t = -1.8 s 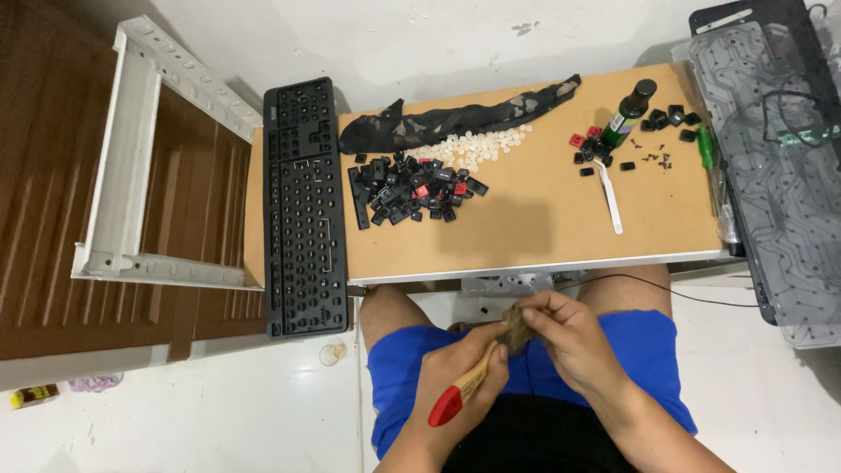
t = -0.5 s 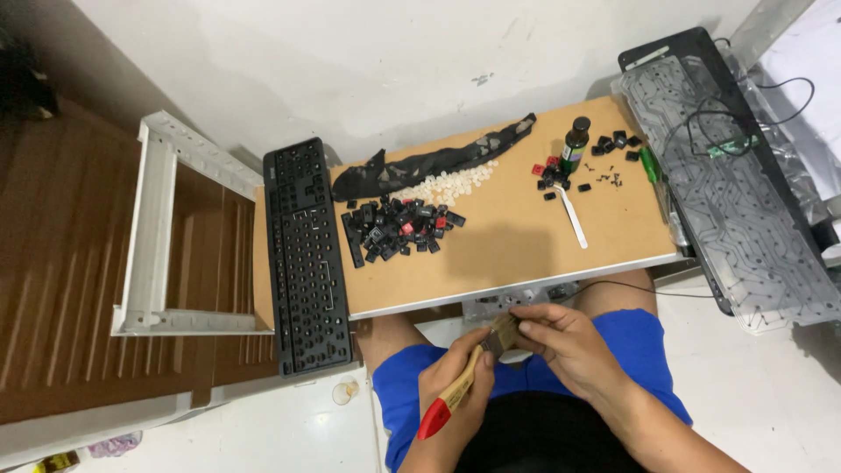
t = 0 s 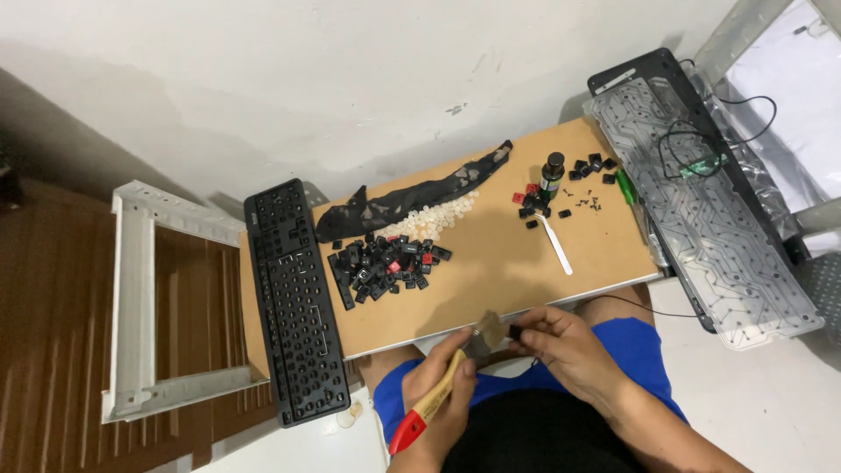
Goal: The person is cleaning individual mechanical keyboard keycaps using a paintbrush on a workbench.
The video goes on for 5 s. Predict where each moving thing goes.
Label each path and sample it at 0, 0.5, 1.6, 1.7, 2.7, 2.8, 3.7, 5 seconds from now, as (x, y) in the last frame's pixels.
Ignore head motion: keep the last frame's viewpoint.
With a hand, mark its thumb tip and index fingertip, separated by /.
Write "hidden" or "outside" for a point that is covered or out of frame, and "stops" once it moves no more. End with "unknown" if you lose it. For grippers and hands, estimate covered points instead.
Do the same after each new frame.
wooden paintbrush with red tip: (447, 382) (447, 379) (404, 411) (406, 409) (434, 405) (435, 403) (454, 387) (449, 396)
black keycap: (515, 332) (510, 335) (378, 253) hidden hidden hidden hidden hidden
black keycap: hidden hidden hidden hidden (590, 159) (589, 160) (499, 332) (502, 332)
left hand: (468, 362)/(467, 332) (468, 350)/(472, 329) (420, 389)/(421, 365) (420, 393)/(419, 370) (454, 386)/(455, 364) (455, 385)/(456, 364) (473, 365)/(481, 350) (470, 368)/(475, 349)
right hand: (524, 337)/(520, 327) (521, 334)/(519, 330) (380, 261)/(375, 252) (388, 260)/(387, 254) (599, 167)/(594, 156) (598, 167)/(595, 158) (507, 335)/(497, 325) (513, 336)/(503, 322)

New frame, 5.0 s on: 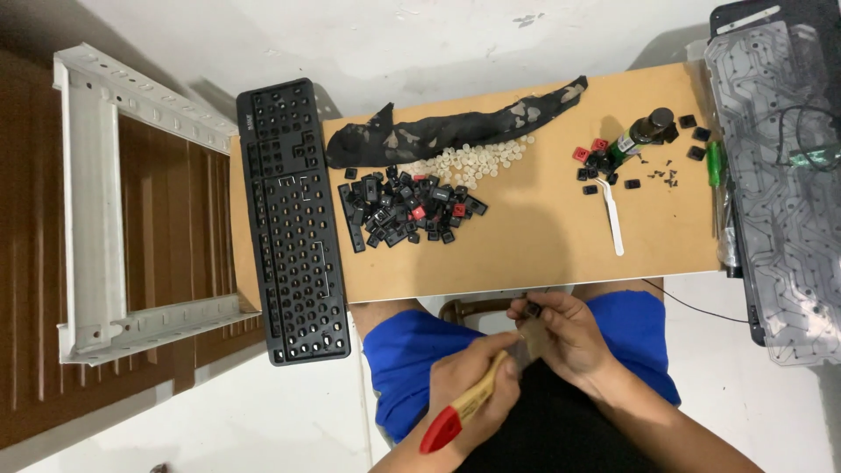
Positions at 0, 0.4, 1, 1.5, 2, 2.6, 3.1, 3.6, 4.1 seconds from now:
wooden paintbrush with red tip: (481, 389) (478, 373) (477, 365) (462, 370) (421, 384) (431, 382) (463, 360) (482, 364) (477, 371)
black keycap: (532, 309) (521, 312) (526, 316) (510, 302) (422, 188) hidden hidden hidden hidden
black keycap: (632, 184) (632, 184) (632, 184) (632, 184) (632, 184) (633, 178) (560, 287) (542, 300) (546, 304)
left hand: (511, 362)/(516, 338) (505, 352)/(511, 330) (499, 352)/(509, 327) (484, 360)/(499, 361) (450, 365)/(462, 353) (462, 365)/(470, 350) (493, 337)/(495, 308) (516, 340)/(522, 320) (508, 348)/(514, 319)
right hand: (544, 316)/(534, 298) (528, 320)/(514, 303) (532, 321)/(520, 310) (518, 303)/(508, 292) (431, 207)/(419, 190) (645, 183)/(641, 163) (566, 297)/(563, 278) (551, 308)/(545, 291) (550, 308)/(546, 292)

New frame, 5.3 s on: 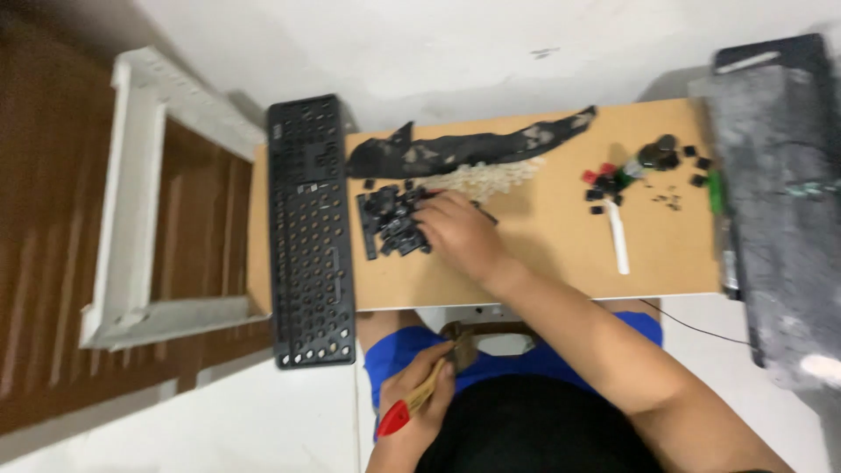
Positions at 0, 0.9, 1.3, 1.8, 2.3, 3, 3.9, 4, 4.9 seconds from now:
wooden paintbrush with red tip: (426, 389) (448, 388) (447, 391) (482, 361) (479, 370) (474, 369) (471, 358) (481, 372) (481, 375)
black keycap: (698, 180) (699, 175) (704, 191) (543, 312) (540, 312) (538, 319) (543, 313) (534, 315) (543, 324)
left hand: (448, 367)/(451, 347) (470, 372)/(475, 353) (473, 373)/(478, 353) (509, 338)/(507, 308) (507, 346)/(509, 316) (507, 341)/(514, 318) (504, 332)/(512, 311) (516, 352)/(526, 334) (514, 353)/(522, 330)
right hand: (419, 223)/(415, 217) (704, 178)/(705, 175) (707, 199)/(711, 198) (550, 311)/(541, 302) (543, 321)/(533, 302) (542, 327)/(538, 309) (547, 323)/(545, 306) (543, 325)/(536, 311) (545, 328)/(538, 317)

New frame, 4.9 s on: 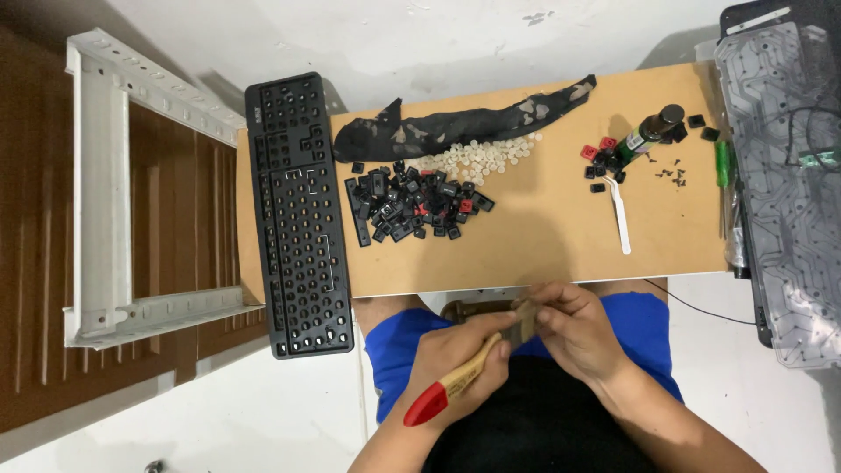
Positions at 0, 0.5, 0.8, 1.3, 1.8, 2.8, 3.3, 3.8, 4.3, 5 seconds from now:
wooden paintbrush with red tip: (470, 368) (470, 370) (441, 376) (428, 395) (428, 388) (446, 383) (514, 380) (503, 382) (497, 405) (506, 411)
black keycap: (536, 311) (531, 303) (513, 308) (453, 189) hidden hidden hidden hidden hidden hidden
black keycap: hidden hidden hidden hidden hidden (687, 141) (576, 318) (560, 328) (553, 333) (570, 341)
left hand: (505, 345)/(514, 320) (501, 352)/(513, 339) (470, 359)/(482, 335) (453, 380)/(461, 358) (453, 371)/(460, 349) (470, 371)/(477, 352) (547, 366)/(550, 324) (534, 363)/(533, 325) (536, 386)/(545, 359) (543, 399)/(556, 371)
right hand: (540, 314)/(533, 303) (538, 311)/(532, 298) (524, 312)/(515, 304) (453, 193)/(452, 183) (577, 184)/(563, 178) (694, 147)/(698, 139) (569, 321)/(558, 318) (561, 331)/(547, 318) (561, 337)/(548, 322) (575, 346)/(571, 339)

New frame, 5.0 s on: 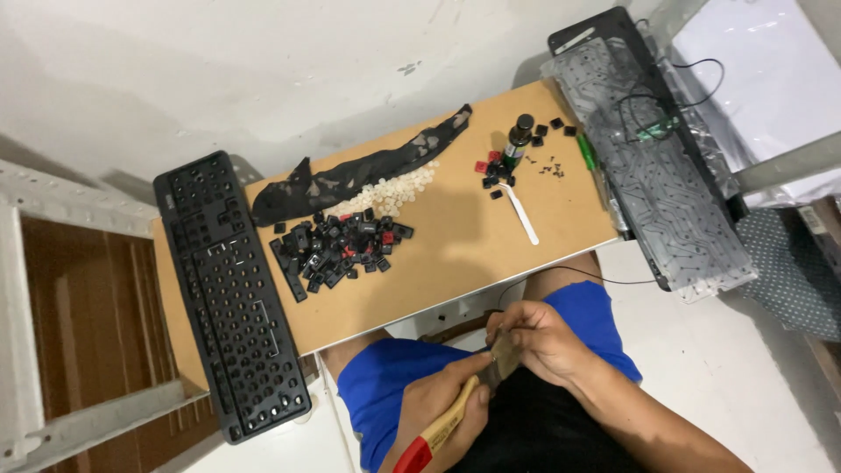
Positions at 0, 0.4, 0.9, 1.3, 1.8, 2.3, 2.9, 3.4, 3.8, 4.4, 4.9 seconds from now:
wooden paintbrush with red tip: (455, 413) (459, 404) (458, 399) (450, 387) (441, 379) (439, 373) (414, 393) (410, 405) (418, 424) (374, 424) (388, 421)
black keycap: (506, 334) (514, 328) (515, 324) (501, 323) (499, 312) (499, 313) (477, 326) (470, 331) (459, 338) (425, 261) hidden
left hand: (484, 390)/(490, 361) (479, 390)/(478, 355) (490, 371)/(493, 347) (474, 359)/(474, 333) (463, 350)/(469, 327) (465, 347)/(471, 323) (434, 359)/(432, 334) (431, 378)/(428, 346) (433, 389)/(436, 366) (393, 398)/(396, 373) (407, 402)/(409, 380)
right hand: (510, 337)/(507, 332) (519, 334)/(516, 330) (520, 328)/(514, 326) (507, 326)/(496, 317) (508, 316)/(494, 301) (498, 322)/(486, 310) (488, 328)/(474, 318) (475, 335)/(465, 322) (468, 340)/(453, 332) (432, 270)/(418, 259) (446, 241)/(433, 232)

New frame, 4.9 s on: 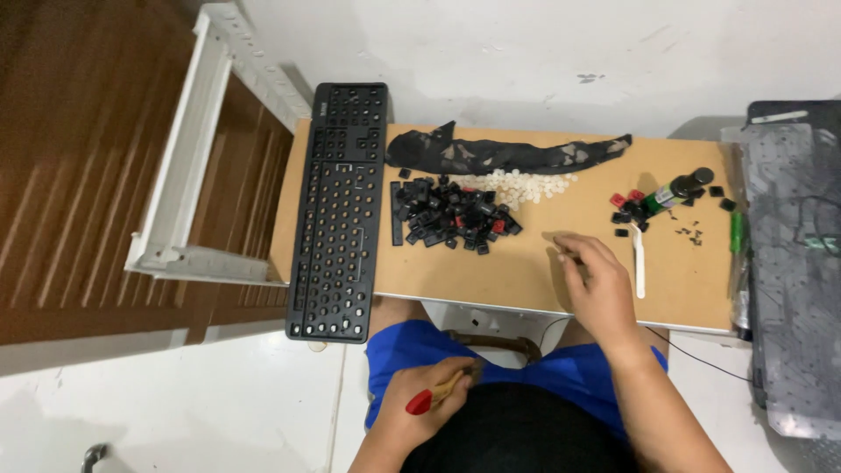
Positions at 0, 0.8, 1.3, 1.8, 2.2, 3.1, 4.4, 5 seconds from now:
wooden paintbrush with red tip: (442, 390) (435, 358) (438, 366) (545, 381) (529, 400) (521, 387) (522, 392) (503, 372)
black keycap: hidden (703, 184) (736, 223) (600, 347) (590, 341) (583, 350) (575, 331) (576, 331)
left hand: (467, 382)/(474, 364) (451, 352)/(454, 335) (459, 360)/(459, 347) (575, 372)/(579, 339) (559, 384)/(569, 354) (562, 378)/(569, 366) (553, 384)/(562, 362) (531, 353)/(534, 327)
right hand: (566, 255)/(555, 241) (728, 206)/(691, 181) (725, 232)/(722, 211) (590, 343)/(574, 330) (593, 343)/(570, 331) (582, 355)/(571, 344) (582, 332)/(565, 325) (567, 347)/(583, 325)

